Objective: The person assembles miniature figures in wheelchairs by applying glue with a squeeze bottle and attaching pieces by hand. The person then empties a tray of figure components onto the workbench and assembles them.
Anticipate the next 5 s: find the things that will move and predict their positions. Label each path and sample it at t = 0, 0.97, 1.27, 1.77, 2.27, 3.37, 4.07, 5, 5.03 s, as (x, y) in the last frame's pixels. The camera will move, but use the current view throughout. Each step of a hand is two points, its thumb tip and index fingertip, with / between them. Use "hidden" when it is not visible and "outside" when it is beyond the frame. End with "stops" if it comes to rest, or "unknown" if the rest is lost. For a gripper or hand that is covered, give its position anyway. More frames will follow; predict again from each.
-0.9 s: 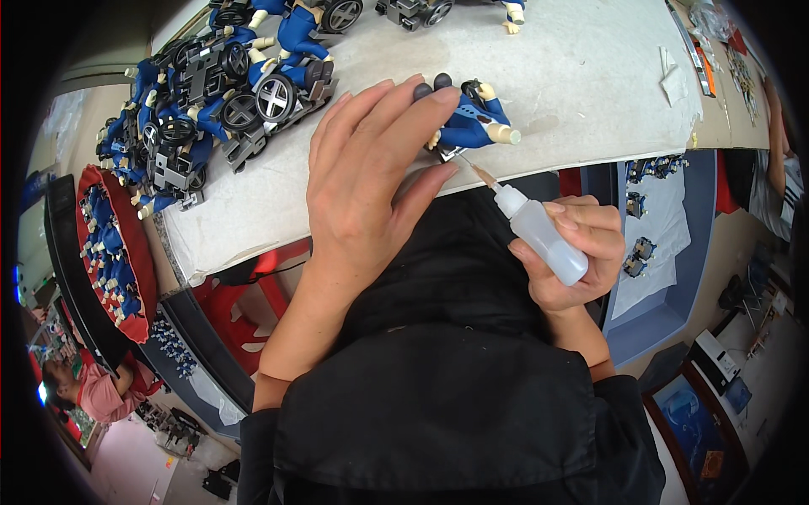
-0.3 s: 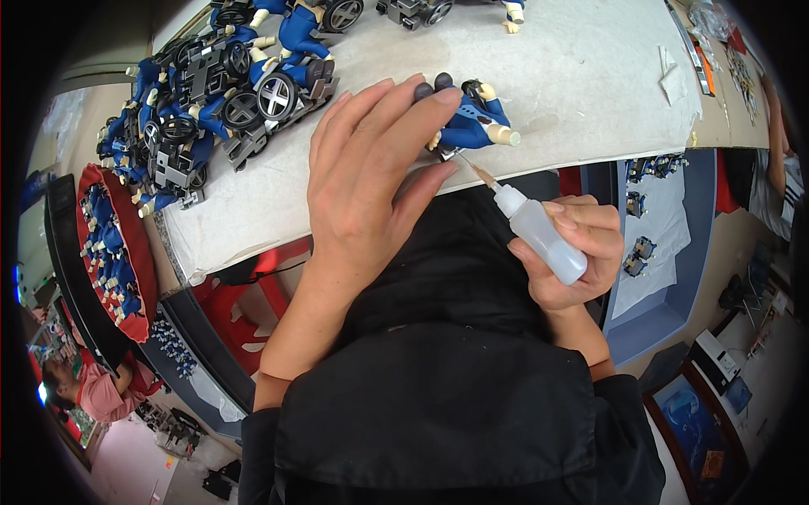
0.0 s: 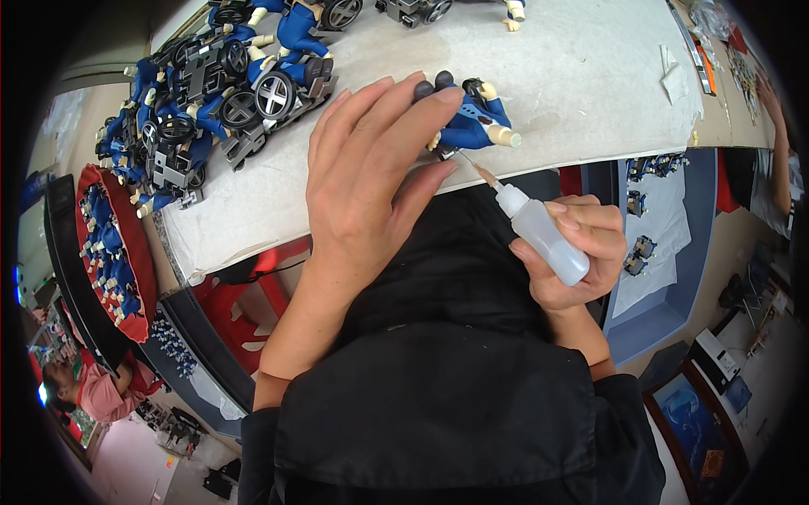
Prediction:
translucent glue squeeze bottle: (545, 236) (548, 234) (549, 232) (590, 224) (629, 218) hidden (645, 17) stops
blue miniature figure in wheelchair: (464, 124) (461, 123) (461, 123) (458, 127) (447, 119) (460, 135) (455, 118) (445, 113) (444, 114)
small flat gray wheelchair piece: hidden hidden hidden hidden hidden hidden (576, 118) (464, 152) (463, 152)

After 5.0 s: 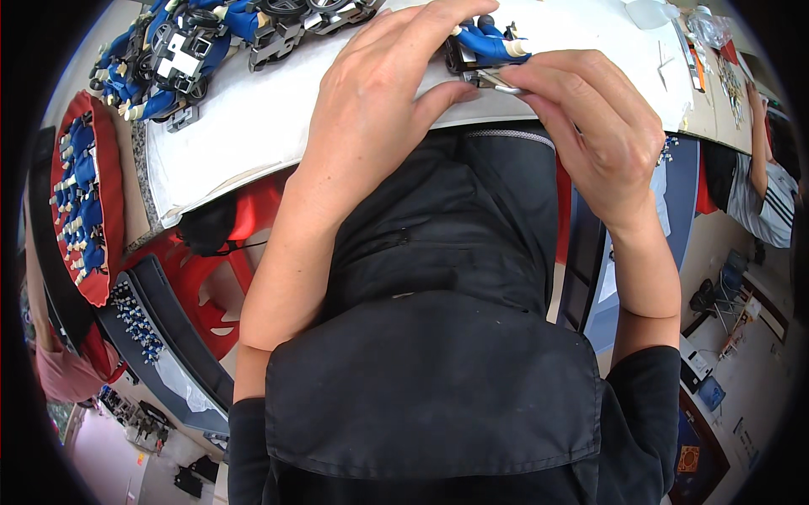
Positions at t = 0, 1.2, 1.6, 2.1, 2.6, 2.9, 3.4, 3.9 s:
blue miniature figure in wheelchair: (482, 50) (484, 57) (468, 45) (549, 147) (542, 150) (536, 130) (478, 62) (437, 29)
small flat gray wheelchair piece: (501, 82) (494, 85) (480, 74) (535, 94) (536, 119) (530, 101) (498, 81) hidden
left hand: (462, 86)/(485, 4) (453, 84)/(477, 27) (462, 85)/(463, 35) (530, 113)/(533, 67) (537, 131)/(533, 82) (532, 114)/(530, 83) (467, 88)/(483, 41) (449, 59)/(456, 9)
right hand: (531, 89)/(511, 66) (531, 96)/(522, 77) (512, 81)/(512, 74) (524, 160)/(592, 78) (515, 156)/(576, 98) (501, 144)/(563, 77) (530, 87)/(537, 76) (501, 46)/(492, 38)

